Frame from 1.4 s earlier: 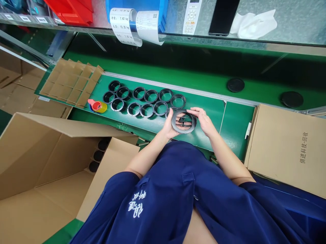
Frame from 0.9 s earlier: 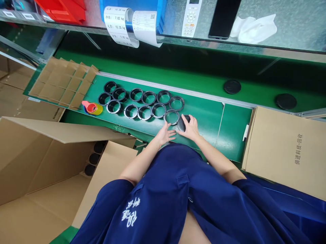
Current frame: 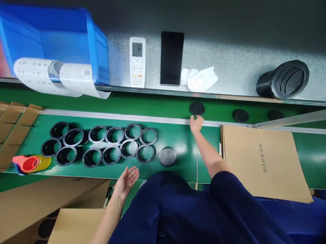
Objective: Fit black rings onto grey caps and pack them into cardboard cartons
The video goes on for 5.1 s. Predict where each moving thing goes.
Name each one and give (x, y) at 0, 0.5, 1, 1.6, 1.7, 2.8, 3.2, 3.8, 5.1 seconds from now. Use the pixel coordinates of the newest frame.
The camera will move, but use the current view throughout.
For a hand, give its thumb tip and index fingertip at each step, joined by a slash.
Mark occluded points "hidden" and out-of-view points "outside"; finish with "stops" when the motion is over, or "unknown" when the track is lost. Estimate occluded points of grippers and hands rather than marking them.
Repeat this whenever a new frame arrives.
grey round vent cap: (197, 108) (176, 123) (151, 165) (148, 172) (146, 172) (146, 165) (149, 167) stops
grey round vent cap: (240, 115) (240, 115) (240, 115) (240, 115) (240, 115) (240, 115) (240, 115) (228, 112) (147, 166)
left hand: (130, 169)/(135, 168) (153, 148)/(154, 141) (128, 162)/(149, 154) (123, 171)/(148, 165) (123, 170)/(147, 165) (122, 181)/(128, 182) (128, 172)/(131, 171) (130, 166)/(132, 164) (118, 172)/(145, 162)
right hand: (191, 117)/(193, 119) (176, 128)/(180, 135) (160, 169)/(155, 161) (155, 171)/(146, 167) (149, 182)/(143, 170) (138, 173)/(140, 156) (166, 141)/(167, 133) (233, 103)/(230, 105) (153, 169)/(145, 164)

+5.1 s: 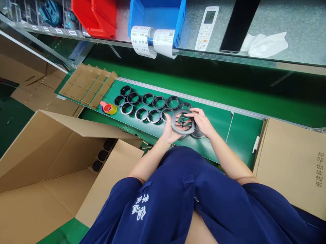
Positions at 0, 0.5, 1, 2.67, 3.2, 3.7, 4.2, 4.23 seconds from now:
grey round vent cap: (183, 122) (179, 121) (182, 109) (196, 108) stops
grey round vent cap: outside outside outside outside outside outside (289, 99) (279, 95)
left hand: (166, 113)/(186, 113) (164, 113)/(181, 114) (163, 115)/(172, 118) (165, 135)/(165, 136) (181, 131)/(179, 125) unknown
right hand: (195, 115)/(185, 116) (186, 121)/(180, 116) (175, 117)/(182, 102) (188, 107)/(191, 100) (235, 111)/(237, 110) outside (296, 94)/(292, 99) (286, 95)/(282, 99)

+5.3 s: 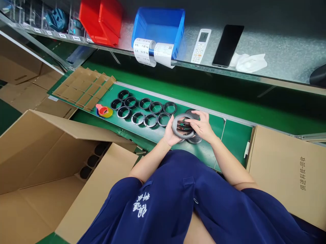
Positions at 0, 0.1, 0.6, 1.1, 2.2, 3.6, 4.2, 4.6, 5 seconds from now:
grey round vent cap: (195, 138) (195, 138) (195, 138) (195, 138) (195, 138) (195, 138) (195, 138) (173, 132) (108, 148)
grey round vent cap: (179, 135) (179, 135) (179, 135) (179, 135) (179, 134) (179, 133) (180, 135) (107, 160) (60, 195)
grey round vent cap: (183, 126) (182, 126) (179, 125) (167, 123) (175, 109) (220, 131) hidden hidden hidden
left hand: (173, 116)/(185, 118) (172, 116)/(183, 119) (167, 115)/(181, 117) (159, 121)/(170, 123) (179, 138)/(178, 128) (175, 138)/(175, 136) (185, 143)/(179, 126) (117, 164)/(93, 158) (66, 190)/(44, 202)
right hand: (190, 123)/(185, 121) (190, 121)/(184, 122) (189, 117)/(180, 117) (165, 131)/(165, 116) (175, 106)/(179, 100) (219, 126)/(229, 118) unknown

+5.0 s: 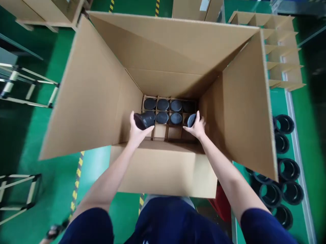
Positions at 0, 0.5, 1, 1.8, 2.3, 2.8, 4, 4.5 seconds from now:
grey round vent cap: (144, 121) (140, 118) (147, 129) (148, 130) hidden hidden hidden (146, 127)
grey round vent cap: outside outside outside outside outside outside (162, 121) (164, 130)
grey round vent cap: hidden hidden hidden hidden outside outside (190, 130) (173, 129)
left hand: (152, 127)/(133, 111) (146, 124)/(133, 110) (150, 137)/(148, 124) (151, 135)/(150, 126) (189, 130)/(186, 129) outside (161, 134)/(168, 119) (160, 140)/(170, 132)
right hand: (184, 130)/(199, 114) (183, 121)/(190, 115) (187, 121)/(193, 116) (168, 125)/(169, 122) (208, 168)/(202, 162) outside (195, 134)/(201, 129) (177, 131)/(176, 128)

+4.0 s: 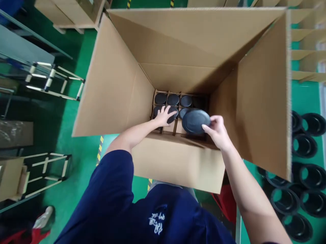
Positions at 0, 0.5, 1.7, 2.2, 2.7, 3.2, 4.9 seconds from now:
grey round vent cap: (171, 115) (172, 125) (171, 125) (169, 125) hidden hidden hidden
grey round vent cap: (196, 122) (181, 124) (183, 125) (183, 125) (183, 125) hidden hidden
left hand: (169, 127)/(176, 112) (169, 133)/(178, 126) (167, 130)/(172, 124) (165, 130)/(169, 124) (183, 128)/(183, 125) outside/(268, 224) outside
right hand: (202, 127)/(209, 123) (186, 126)/(185, 123) (175, 133)/(175, 128) (171, 148)/(170, 138) (175, 143)/(171, 135) outside/(258, 241) outside

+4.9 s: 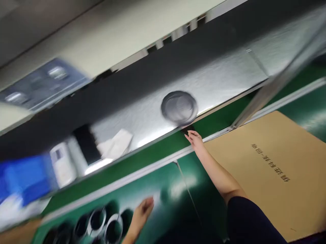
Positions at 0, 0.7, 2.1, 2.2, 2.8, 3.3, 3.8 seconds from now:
grey round vent cap: (187, 129) outside (112, 242) (115, 235) (133, 235) (136, 241) outside
left hand: (157, 202)/(156, 201) outside outside outside outside outside/(129, 243) outside
right hand: (188, 131)/(190, 132) outside outside/(108, 230) outside/(111, 226) (127, 242)/(127, 221) outside/(144, 219) outside

